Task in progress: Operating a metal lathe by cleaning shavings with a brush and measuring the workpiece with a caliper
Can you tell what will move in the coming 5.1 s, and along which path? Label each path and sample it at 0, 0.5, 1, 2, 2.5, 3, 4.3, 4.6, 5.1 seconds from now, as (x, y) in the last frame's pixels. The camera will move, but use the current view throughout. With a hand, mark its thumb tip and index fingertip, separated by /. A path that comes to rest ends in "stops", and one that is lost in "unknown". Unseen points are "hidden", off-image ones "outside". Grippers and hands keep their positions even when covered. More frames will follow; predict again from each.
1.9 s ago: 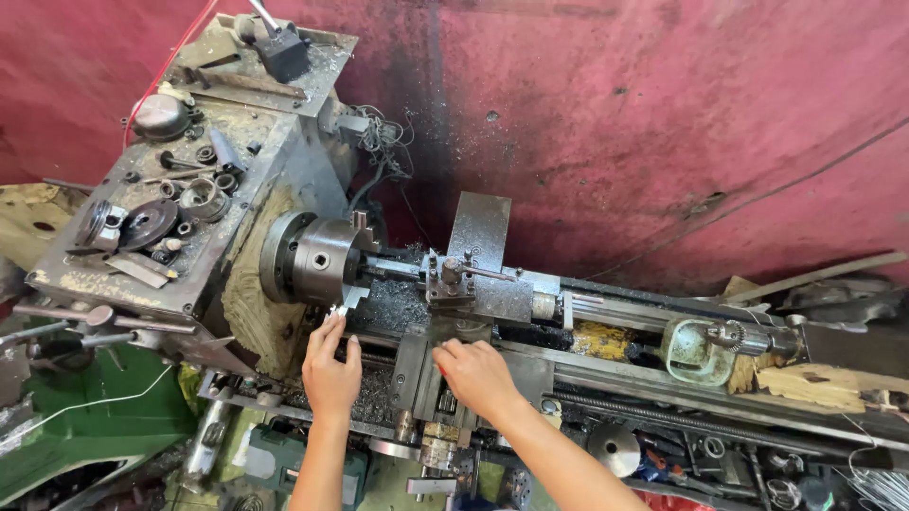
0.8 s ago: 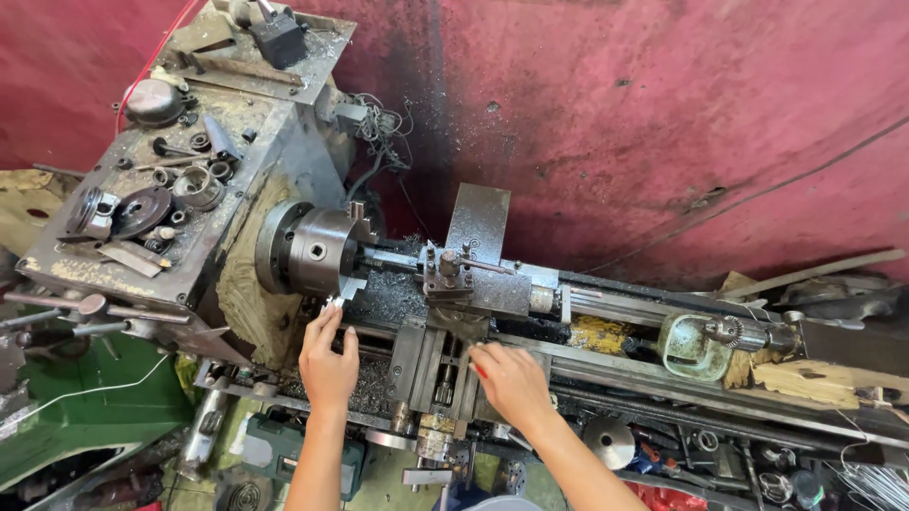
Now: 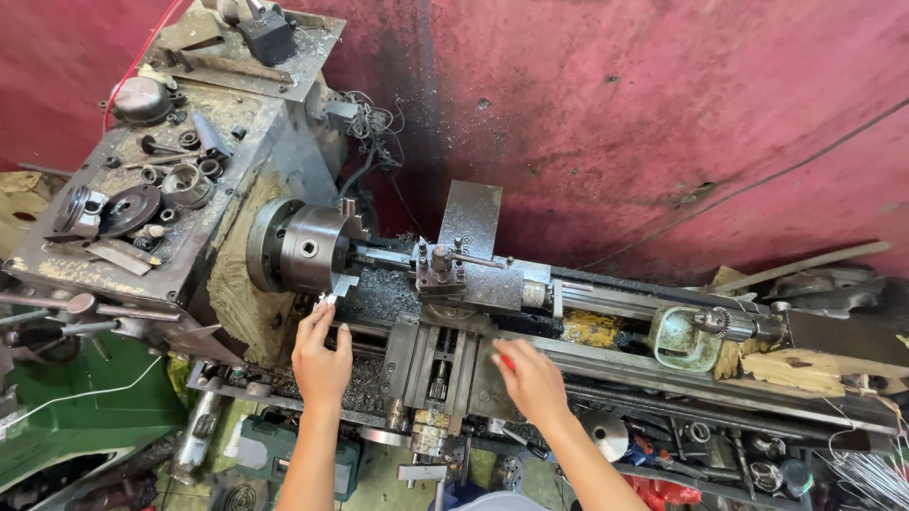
red-handled brush: (494, 345) (496, 354) (482, 359) (466, 372) (470, 370) (466, 380) (479, 358) (468, 419) (451, 358)
right hand: (497, 361)/(493, 345) (498, 366)/(496, 349) (483, 375)/(480, 359) (469, 384)/(464, 372) (474, 386)/(468, 373) (470, 400)/(464, 386) (479, 374)/(476, 362) (473, 435)/(467, 427) (452, 371)/(448, 352)

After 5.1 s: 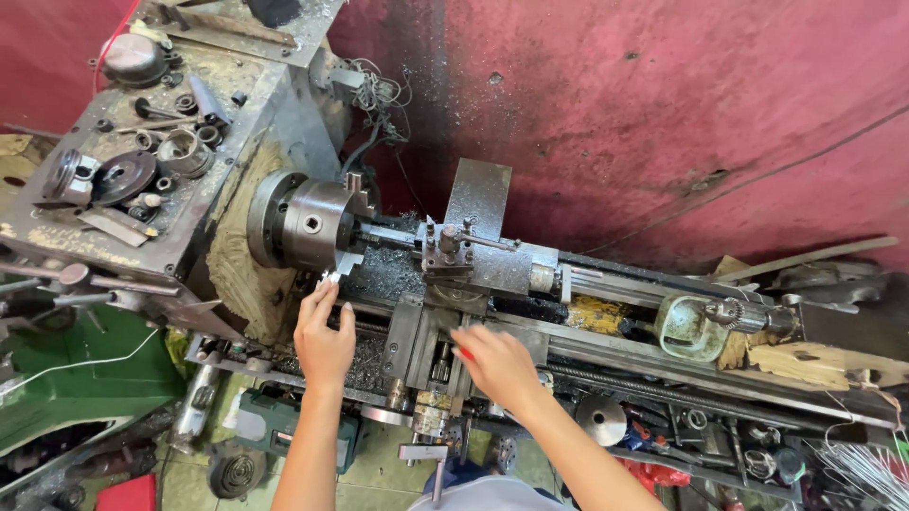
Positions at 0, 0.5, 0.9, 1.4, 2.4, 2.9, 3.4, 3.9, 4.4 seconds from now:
red-handled brush: (456, 341) (423, 405) (417, 394) (410, 381) (398, 336) (390, 386) (432, 352) (458, 357) (454, 367)
right hand: (456, 353)/(452, 334) (419, 427)/(422, 432) (432, 353)/(431, 350) (415, 398)/(419, 402) (396, 349)/(390, 340) (399, 407)/(396, 409) (440, 368)/(425, 358) (459, 370)/(456, 357) (454, 385)/(450, 370)

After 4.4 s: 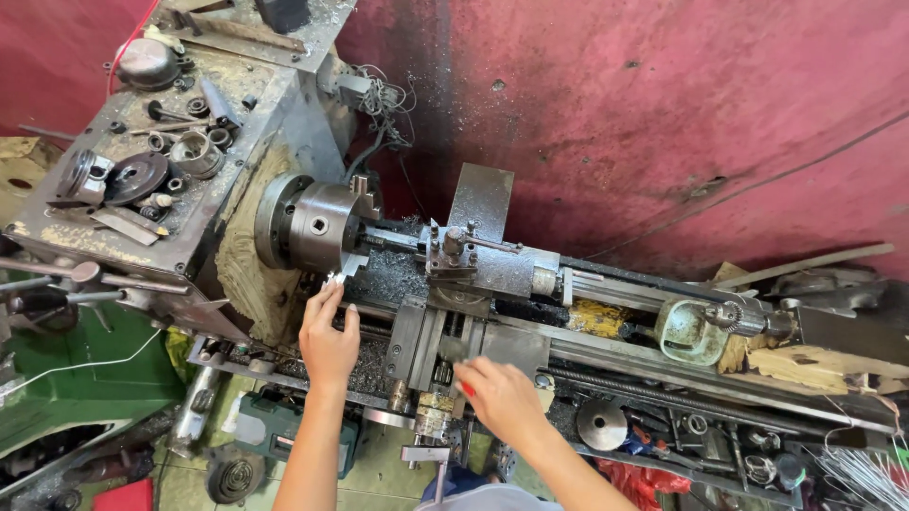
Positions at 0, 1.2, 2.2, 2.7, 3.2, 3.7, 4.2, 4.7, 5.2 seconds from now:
red-handled brush: (459, 368) (455, 401) (479, 392) (469, 385) (474, 395) (490, 382) (497, 335) (495, 364) (481, 374)
right hand: (459, 386)/(455, 371) (458, 417)/(450, 402) (476, 395)/(474, 385) (452, 402)/(447, 394) (476, 397)/(473, 391) (494, 398)/(490, 383) (496, 351)/(494, 337) (493, 375)/(490, 360) (482, 389)/(480, 378)

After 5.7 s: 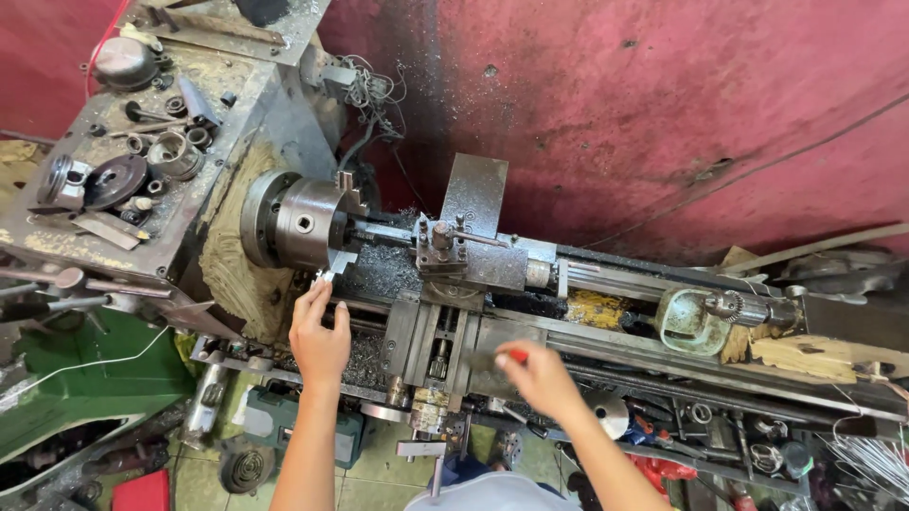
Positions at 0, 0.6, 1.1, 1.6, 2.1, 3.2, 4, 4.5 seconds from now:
red-handled brush: (500, 358) (485, 392) (536, 328) (575, 341) (590, 348) (559, 363) (570, 371) (593, 338)
right hand: (500, 363)/(495, 355) (487, 408)/(485, 394) (537, 333)/(536, 327) (581, 339)/(580, 338) (597, 348)/(596, 346) (568, 365)/(567, 361) (576, 373)/(574, 368) (597, 341)/(596, 338)

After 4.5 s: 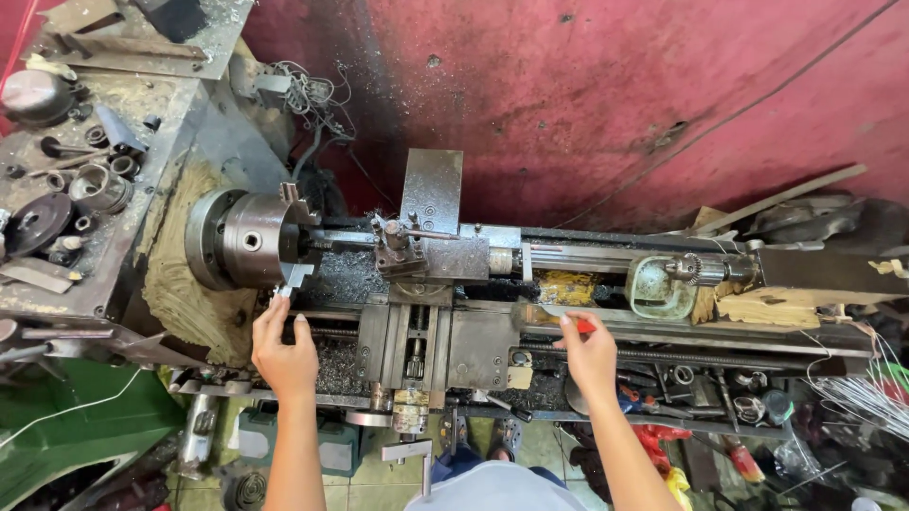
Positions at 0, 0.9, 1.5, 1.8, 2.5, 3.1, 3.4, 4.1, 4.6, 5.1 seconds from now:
red-handled brush: (560, 318) (578, 324) (561, 336) (575, 351) (562, 352) (553, 383) (572, 356) (567, 318) (575, 319) (507, 301)
right hand: (564, 321)/(563, 317) (577, 328)/(577, 320) (566, 348)/(565, 335) (581, 356)/(575, 348) (570, 359)/(563, 349) (560, 393)/(550, 382) (580, 363)/(574, 353) (572, 318)/(571, 316) (580, 315)/(579, 312) (512, 296)/(509, 298)

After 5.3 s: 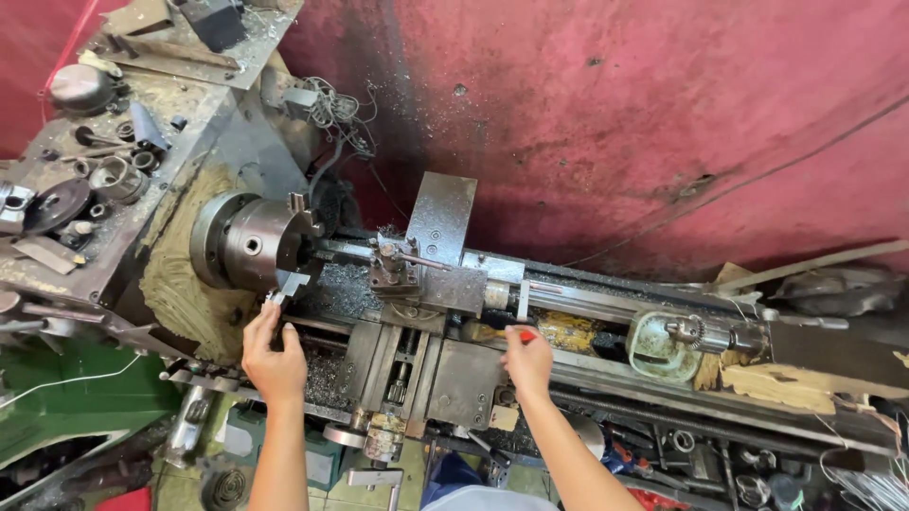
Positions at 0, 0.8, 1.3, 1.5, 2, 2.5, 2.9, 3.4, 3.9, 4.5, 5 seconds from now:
red-handled brush: (501, 334) (493, 336) (560, 345) (533, 345) (560, 356) (629, 373) (569, 364) (640, 387) (548, 351) (641, 394) (624, 390)
right hand: (509, 330)/(508, 331) (502, 332)/(502, 333) (565, 347)/(565, 346) (543, 346)/(543, 342) (568, 356)/(569, 351) (631, 374)/(633, 372) (577, 363)/(576, 361) (635, 392)/(642, 388) (554, 352)/(553, 347) (637, 405)/(645, 398) (626, 392)/(629, 387)

